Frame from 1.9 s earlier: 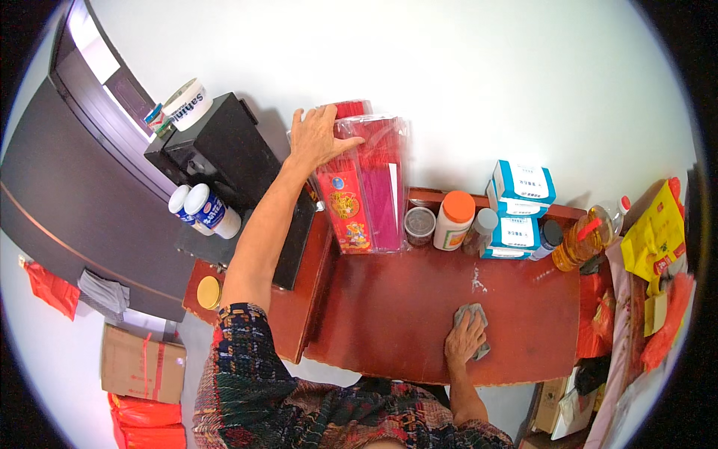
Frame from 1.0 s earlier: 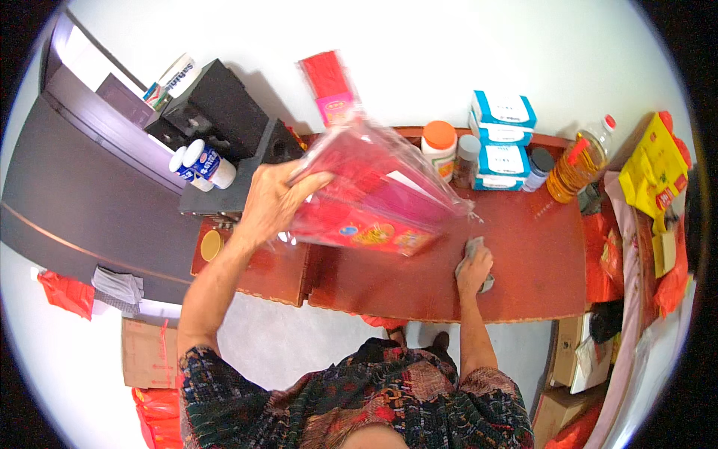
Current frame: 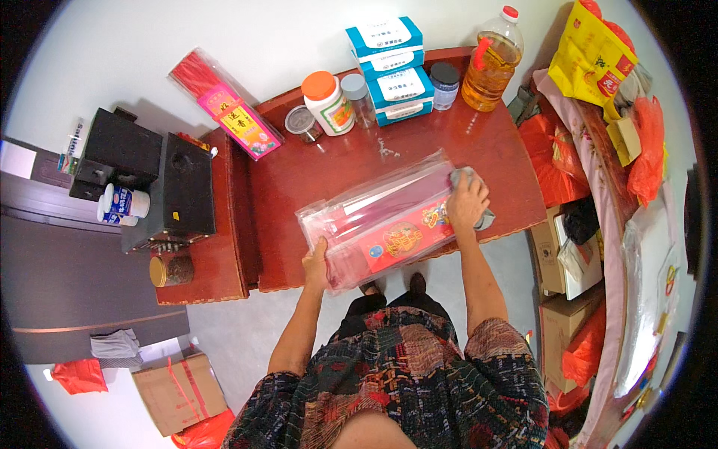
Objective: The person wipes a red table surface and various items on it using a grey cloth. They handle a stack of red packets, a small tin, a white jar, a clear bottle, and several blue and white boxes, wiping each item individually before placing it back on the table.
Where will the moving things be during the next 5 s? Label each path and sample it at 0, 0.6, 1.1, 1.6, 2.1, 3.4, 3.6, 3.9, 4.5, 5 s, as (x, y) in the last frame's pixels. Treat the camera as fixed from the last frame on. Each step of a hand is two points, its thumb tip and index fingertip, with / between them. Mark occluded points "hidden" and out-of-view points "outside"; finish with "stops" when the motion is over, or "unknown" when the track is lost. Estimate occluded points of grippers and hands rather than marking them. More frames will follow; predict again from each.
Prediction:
grey cloth: (471, 196) (350, 214) (472, 200) (386, 241) (479, 202) (344, 270) (404, 236) (484, 201) (490, 199) (513, 231)
stack of red incense packets in clear plastic: (384, 221) (393, 224) (390, 227) (395, 224) (393, 224) (394, 220) (394, 223) (391, 223) (401, 165) (415, 217)
left hand: (324, 238)/(329, 239) (327, 243)/(335, 247) (329, 238)/(336, 243) (328, 241)/(338, 244) (327, 237)/(338, 244) (338, 244)/(342, 245) (337, 244)/(340, 242) (332, 246)/(338, 241) (342, 169)/(343, 156) (340, 211)/(353, 207)
right hand: (456, 188)/(462, 173) (336, 230)/(326, 215) (461, 189)/(471, 170) (376, 253)/(367, 235) (470, 191)/(480, 178) (340, 284)/(327, 272) (391, 246)/(386, 225) (478, 200)/(486, 184) (487, 179)/(483, 173) (527, 214)/(522, 209)

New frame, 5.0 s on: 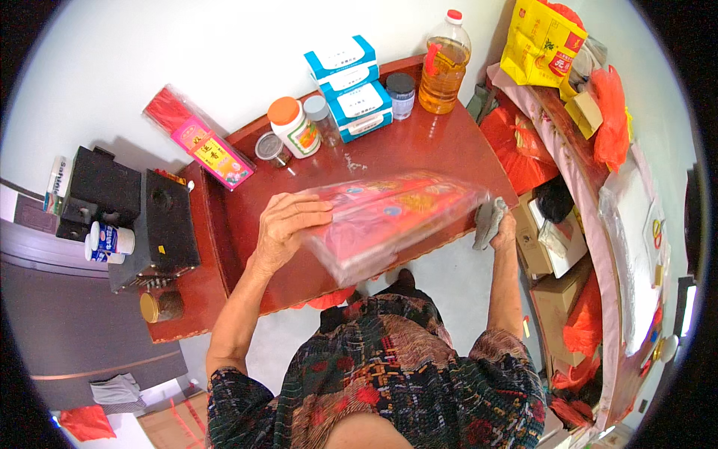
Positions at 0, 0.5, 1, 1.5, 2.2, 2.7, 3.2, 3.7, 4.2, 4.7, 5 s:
grey cloth: (488, 221) (453, 210) (328, 246) (436, 211) (319, 261) (453, 233) (350, 251) (412, 199) (311, 250) (416, 215) (438, 209)
stack of red incense packets in clear plastic: (387, 219) (361, 236) (371, 239) (368, 243) (377, 240) (369, 237) (374, 237) (378, 241) (381, 236) (369, 236) (361, 198)
left hand: (316, 224)/(328, 218) (299, 249)/(286, 230) (296, 250)/(302, 249) (300, 250)/(304, 248) (275, 243)/(309, 241) (307, 248)/(306, 242) (307, 247)/(307, 244) (310, 250)/(309, 246) (274, 244)/(307, 240) (306, 247)/(304, 241) (300, 186)/(298, 173)
right hand: (499, 202)/(493, 199) (453, 202)/(463, 190) (318, 259)/(307, 243) (427, 198)/(442, 186) (316, 278)/(305, 263) (440, 231)/(455, 214) (341, 267)/(328, 251) (391, 198)/(399, 178) (304, 269)/(296, 253) (401, 228)/(403, 205) (438, 203)/(447, 189)

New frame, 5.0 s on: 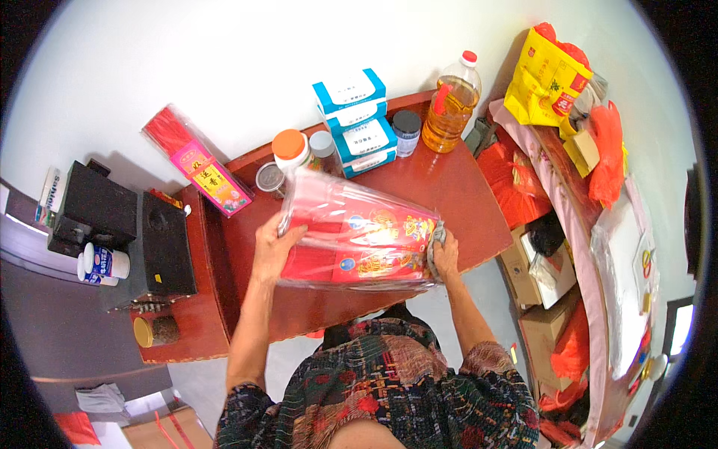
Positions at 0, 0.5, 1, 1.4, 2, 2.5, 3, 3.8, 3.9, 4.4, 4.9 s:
grey cloth: (435, 247) (436, 241) (438, 243) (442, 243) (448, 242) (403, 234) (370, 263) (365, 250) (329, 272) (273, 283) (311, 272)
stack of red incense packets in clear plastic: (359, 233) (373, 141) (376, 116) stops
pink and yellow incense packet: (197, 162) (197, 162) (197, 162) (197, 162) (196, 168) (261, 254) (316, 280) (316, 282) (313, 282) (320, 276) (317, 283)
left hand: (305, 227)/(303, 214) (386, 92)/(387, 79) (376, 62)/(370, 43) (269, 88)/(237, 73) (197, 161)/(190, 159) (250, 254)/(240, 250) (292, 283)/(292, 280) (298, 282)/(301, 278) (300, 283)/(301, 279) (297, 287)/(296, 283) (303, 286)/(302, 282)
right hand: (436, 241)/(444, 228) (427, 242)/(430, 221) (430, 245)/(430, 225) (435, 245)/(434, 224) (442, 240)/(441, 219) (409, 216)/(405, 209) (359, 268)/(361, 249) (358, 256)/(347, 243) (330, 281)/(313, 276) (276, 296)/(262, 296) (307, 283)/(295, 269)

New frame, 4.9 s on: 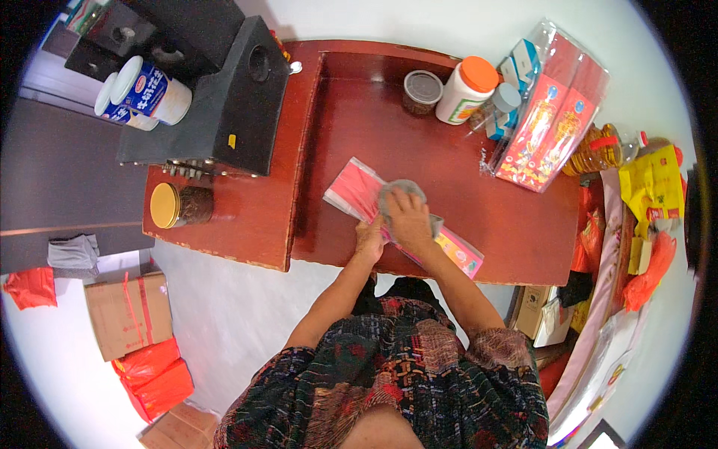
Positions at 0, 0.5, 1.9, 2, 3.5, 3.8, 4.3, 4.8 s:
grey cloth: (405, 207) (399, 231) (435, 249) (436, 247) (339, 122) (378, 108) (442, 199) (445, 204)
pink and yellow incense packet: (402, 220) (386, 230) (392, 184) (392, 177) (305, 207) (290, 152) (335, 21) (332, 21)
left hand: (383, 215)/(380, 208) (374, 182)/(389, 179) (357, 156)/(386, 164) (356, 159)/(386, 160) (314, 231)/(306, 217) (301, 185)/(289, 169) (321, 37)/(313, 29) (329, 25)/(295, 21)
right hand: (394, 216)/(390, 195) (393, 233)/(386, 206) (421, 252)/(429, 225) (421, 250)/(427, 225) (322, 139)/(320, 121) (354, 117)/(355, 97) (423, 206)/(425, 186) (426, 214)/(431, 193)

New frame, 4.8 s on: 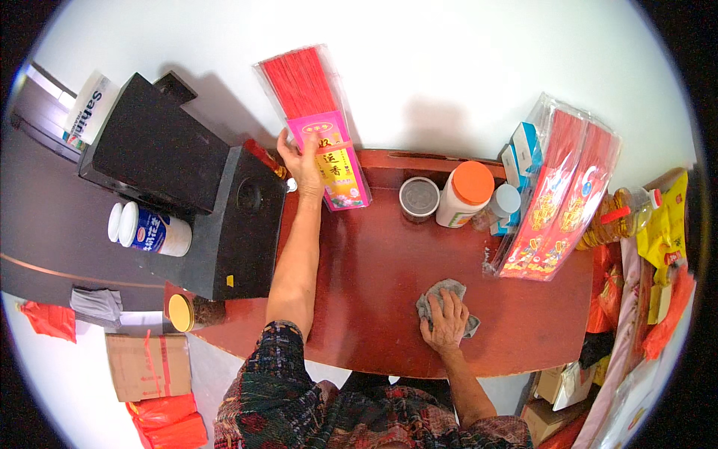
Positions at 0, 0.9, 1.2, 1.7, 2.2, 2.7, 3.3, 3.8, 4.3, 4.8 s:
grey cloth: (447, 306) (478, 313) (538, 324) (536, 322) (540, 323) (519, 333) (446, 262) (431, 267) (507, 315) (520, 303)
stack of red incense packets in clear plastic: (558, 191) (558, 191) (548, 194) (575, 228) (434, 219) (313, 149) (316, 139) (319, 146) stops
pink and yellow incense packet: (319, 132) (338, 143) (338, 143) (338, 143) (338, 143) (338, 143) hidden hidden hidden hidden
small clear-lidded jar with pink label: (418, 200) (418, 200) (418, 200) (418, 200) (418, 200) (418, 200) (418, 200) (418, 200) (416, 197) (429, 305)
left hand: (316, 137)/(285, 130) (527, 177)/(506, 140) (538, 130)/(505, 101) (580, 185)/(577, 178) (387, 172)/(377, 139) (249, 119)/(241, 107) (271, 116)/(214, 120) (417, 220)/(407, 188) (427, 214)/(404, 174) (440, 315)/(411, 285)
right hand: (427, 317)/(433, 297) (457, 324)/(463, 304) (518, 326)/(529, 308) (520, 325)/(532, 308) (526, 321)/(537, 304) (503, 324)/(520, 310) (423, 266)/(431, 246) (412, 282)/(410, 262) (493, 317)/(500, 299) (506, 298)/(511, 281)

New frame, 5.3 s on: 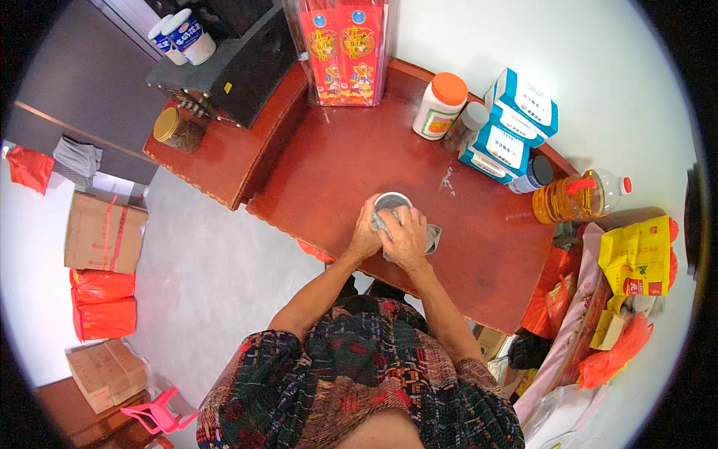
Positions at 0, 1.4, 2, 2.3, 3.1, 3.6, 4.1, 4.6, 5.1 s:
grey cloth: (404, 231) (358, 199) (406, 194) (368, 224) (400, 193) (406, 190) (375, 212) (385, 177) (336, 181)
small clear-lidded jar with pink label: (392, 211) (351, 179) (384, 204) (368, 178) (348, 171) (356, 184) (337, 172) (346, 187) (331, 164)
left hand: (397, 227)/(379, 194) (356, 189)/(341, 161) (390, 219)/(382, 177) (373, 190)/(358, 151) (360, 193)/(340, 145) (362, 204)/(351, 154) (346, 190)/(327, 138) (327, 199)/(350, 153) (306, 161)/(335, 133)
right hand: (387, 228)/(387, 210) (344, 204)/(337, 178) (410, 171)/(416, 157) (374, 221)/(376, 192) (394, 221)/(389, 188) (404, 220)/(399, 185) (381, 242)/(371, 205) (385, 177)/(380, 147) (342, 214)/(329, 184)

